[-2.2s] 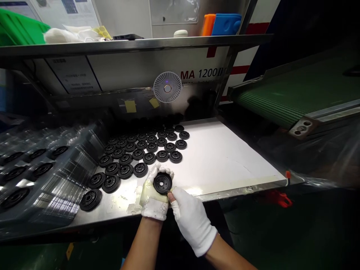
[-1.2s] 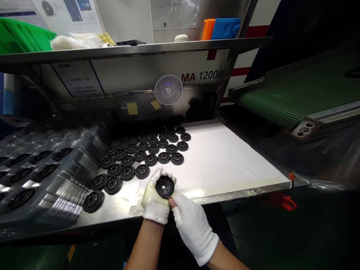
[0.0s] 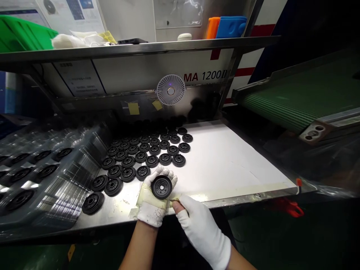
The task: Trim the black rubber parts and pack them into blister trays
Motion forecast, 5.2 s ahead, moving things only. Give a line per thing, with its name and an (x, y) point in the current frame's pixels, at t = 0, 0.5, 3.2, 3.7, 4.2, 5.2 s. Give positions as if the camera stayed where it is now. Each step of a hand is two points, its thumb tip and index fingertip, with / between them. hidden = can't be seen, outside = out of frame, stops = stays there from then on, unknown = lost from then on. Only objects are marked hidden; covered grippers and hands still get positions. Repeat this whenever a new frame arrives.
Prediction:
black rubber disc: (161, 187) (163, 187) (167, 208) (169, 214) (170, 218) (163, 222)
utility knife: (174, 200) (180, 194) (181, 217) (186, 219) (184, 224) (179, 227)
left hand: (161, 173)/(160, 170) (158, 171)/(159, 171) (170, 206)/(168, 197) (172, 205)/(173, 196) (175, 219)/(176, 207) (172, 222)/(170, 218)
right hand: (175, 203)/(175, 213) (183, 199)/(181, 205) (196, 221)/(184, 208) (198, 225)/(184, 210) (193, 232)/(177, 217) (197, 235)/(178, 223)

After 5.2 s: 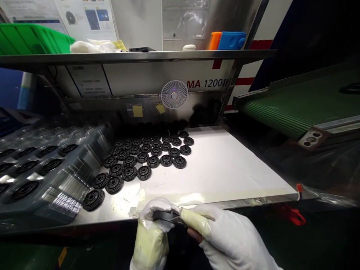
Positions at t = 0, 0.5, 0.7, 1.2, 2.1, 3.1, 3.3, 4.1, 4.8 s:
black rubber disc: (165, 216) (165, 217) (165, 217) (165, 217) (169, 210) hidden hidden (167, 216) (170, 217)
utility knife: (181, 218) (181, 217) (181, 219) (180, 221) (223, 167) (205, 218) stops
left hand: (173, 217)/(172, 212) (172, 222)/(172, 213) (173, 221)/(173, 213) (174, 218)/(173, 214) (157, 196)/(167, 186) unknown
right hand: (198, 228)/(180, 214) (198, 227)/(180, 215) (197, 226)/(180, 219) (196, 232)/(179, 222) (218, 168)/(219, 163) (187, 210)/(181, 209) (183, 214)/(183, 214) (181, 209)/(182, 214) (181, 209)/(184, 216)

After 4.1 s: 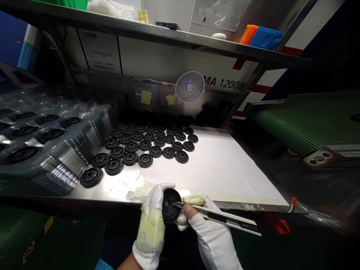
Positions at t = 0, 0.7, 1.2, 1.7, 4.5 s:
black rubber disc: (171, 205) (171, 207) (171, 206) (172, 198) hidden
black rubber disc: (355, 118) (355, 118) (355, 118) (355, 118) outside
utility knife: (208, 214) (208, 213) (210, 213) (213, 206) (341, 99)
left hand: (165, 192)/(175, 189) (162, 202)/(173, 191) (166, 200)/(172, 189) (176, 201)/(170, 192) unknown
right hand: (187, 201)/(186, 206) (187, 202)/(187, 208) (186, 202)/(188, 208) (202, 199)/(204, 211) (329, 105)/(339, 105)

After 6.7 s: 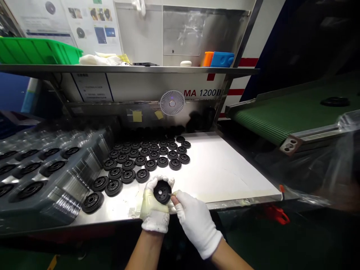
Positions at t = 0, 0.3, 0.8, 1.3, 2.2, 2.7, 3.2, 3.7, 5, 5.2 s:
utility knife: (172, 196) (169, 200) (172, 195) (170, 198) (172, 199) (172, 203) (168, 205) (169, 207) stops
right hand: (174, 197)/(175, 205) (171, 201)/(171, 209) (175, 197)/(175, 204) (173, 200)/(172, 205) (175, 201)/(173, 207) (176, 203)/(175, 209) (172, 207)/(170, 212) (174, 207)/(174, 216) stops

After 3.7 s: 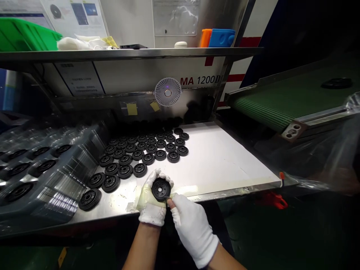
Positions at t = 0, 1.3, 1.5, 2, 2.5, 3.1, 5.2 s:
black rubber disc: (161, 189) (162, 193) (162, 192) (157, 192) (163, 191) (161, 193) (191, 142)
black rubber disc: (336, 83) (336, 83) (336, 83) (336, 83) (336, 83) (336, 83) (235, 146)
utility knife: (168, 200) (172, 199) (170, 200) (186, 206) (175, 203) (188, 220) (233, 130)
left hand: (158, 172)/(158, 172) (158, 179)/(162, 171) (159, 176)/(159, 176) (153, 176)/(153, 176) (157, 176)/(157, 176) (148, 185)/(155, 180) unknown
right hand: (172, 200)/(173, 208) (174, 200)/(175, 208) (173, 202)/(173, 210) (180, 209)/(190, 212) (179, 205)/(181, 212) (187, 222)/(193, 229) (237, 137)/(236, 138)

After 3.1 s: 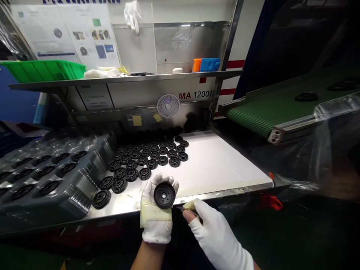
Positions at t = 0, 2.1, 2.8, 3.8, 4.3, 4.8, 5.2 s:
black rubber disc: (164, 195) (191, 149) stops
black rubber disc: (306, 97) (221, 150) (173, 186) (172, 176) (171, 178) (169, 178) (167, 178)
utility knife: (187, 209) (222, 136) (188, 187) (181, 179) (181, 177) (176, 183) (176, 185)
right hand: (186, 210)/(191, 217) (225, 141)/(225, 142) (192, 185)/(192, 196) (183, 179)/(184, 187) (182, 180)/(183, 189) (179, 184)/(180, 192) (179, 186)/(179, 194)

